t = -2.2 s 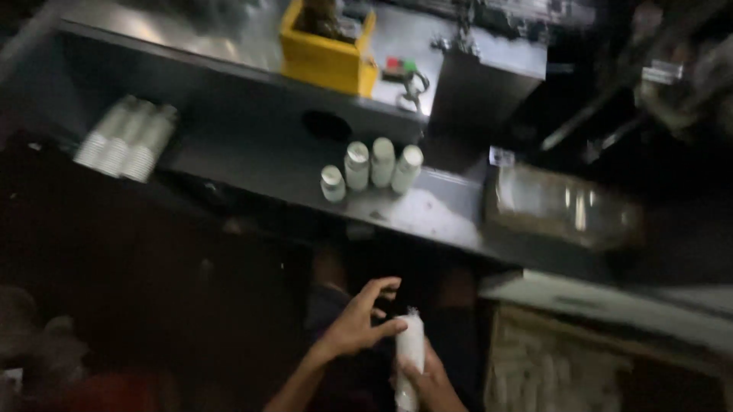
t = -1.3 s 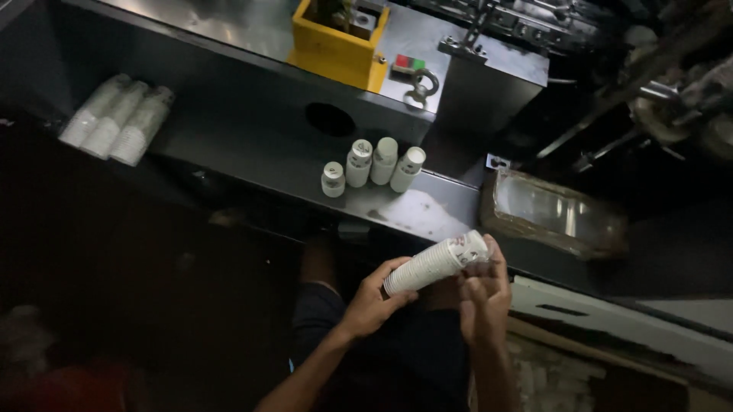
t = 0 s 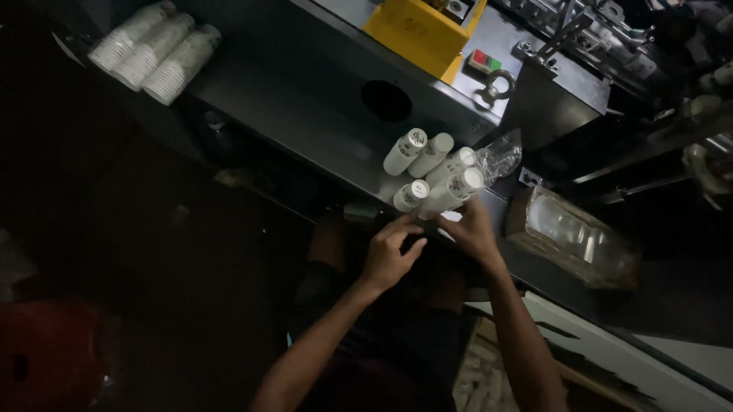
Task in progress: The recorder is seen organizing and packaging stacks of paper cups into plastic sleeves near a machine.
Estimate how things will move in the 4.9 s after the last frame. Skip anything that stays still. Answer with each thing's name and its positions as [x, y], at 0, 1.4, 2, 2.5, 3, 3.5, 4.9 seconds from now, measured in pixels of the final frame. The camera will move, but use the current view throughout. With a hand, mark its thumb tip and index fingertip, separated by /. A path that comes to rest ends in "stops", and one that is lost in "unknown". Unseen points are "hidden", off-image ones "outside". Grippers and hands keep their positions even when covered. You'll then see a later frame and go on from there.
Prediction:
sleeved stack of paper cups: [451, 193] [443, 347] hidden hidden hidden hidden hidden
sleeved stack of paper cups: [182, 65] [182, 65] [182, 65] [179, 83] [385, 366] [417, 352] [458, 227]
left hand: [423, 241]/[417, 229] [441, 294]/[455, 310] [400, 263]/[398, 251] [173, 99]/[171, 97] [339, 288]/[350, 286] [389, 311]/[391, 302] [435, 281]/[429, 267]
right hand: [431, 217]/[442, 194] [442, 290]/[458, 277] [448, 311]/[458, 298] [445, 332]/[445, 318] [420, 354]/[423, 326] [443, 397]/[444, 367] [435, 247]/[441, 231]

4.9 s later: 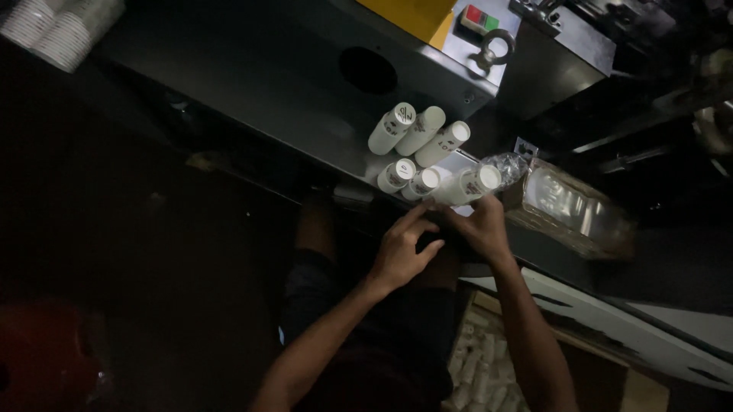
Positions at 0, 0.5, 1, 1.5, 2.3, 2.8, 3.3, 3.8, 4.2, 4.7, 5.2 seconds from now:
sleeved stack of paper cups: [465, 187] [471, 192] [489, 184] [501, 268] [454, 353] hidden hidden hidden hidden hidden hidden
short stack of paper cups: [420, 184] [420, 184] [420, 184] [420, 184] [420, 184] [420, 184] [420, 184] [420, 184] [420, 184] [477, 172] [511, 131]
short stack of paper cups: hidden hidden hidden [476, 205] [476, 205] [476, 205] [476, 205] [480, 188] [437, 172] [498, 161] [535, 117]
left hand: [440, 244]/[433, 229] [439, 251]/[432, 233] [440, 241]/[445, 217] [446, 262]/[450, 236] [473, 322]/[467, 328] [464, 312]/[452, 301] [423, 263]/[419, 254] [393, 250]/[390, 243] [435, 256]/[432, 235] [446, 223]/[438, 200] [281, 161]/[289, 163]
right hand: [440, 208]/[446, 191] [442, 211]/[450, 190] [460, 205]/[466, 183] [447, 264]/[446, 235] [463, 288]/[451, 273] [439, 309]/[448, 297] [470, 283]/[478, 259] [451, 194]/[473, 169] [458, 180]/[478, 152] [479, 168]/[497, 150] [499, 139]/[520, 123]

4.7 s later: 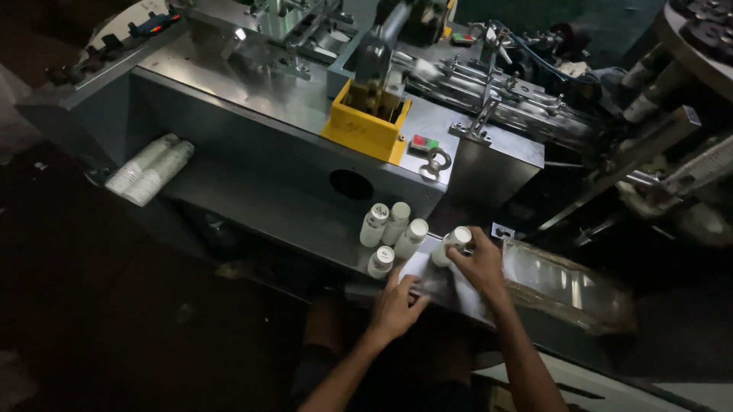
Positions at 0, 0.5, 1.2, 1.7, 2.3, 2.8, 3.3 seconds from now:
sleeved stack of paper cups: [159, 173] [159, 173] [272, 283] outside [449, 348] [426, 292] [420, 249]
short stack of paper cups: [446, 253] [467, 219] [458, 212] stops
short stack of paper cups: [457, 240] [481, 205] [469, 197] stops
left hand: [428, 300]/[418, 281] [284, 263]/[291, 265] [233, 293]/[235, 299] [426, 411]/[429, 358] [422, 384]/[420, 342] [420, 319]/[407, 288] [410, 314]/[401, 299]
right hand: [445, 249]/[456, 233] [461, 226]/[476, 212] [438, 330]/[440, 306] unknown

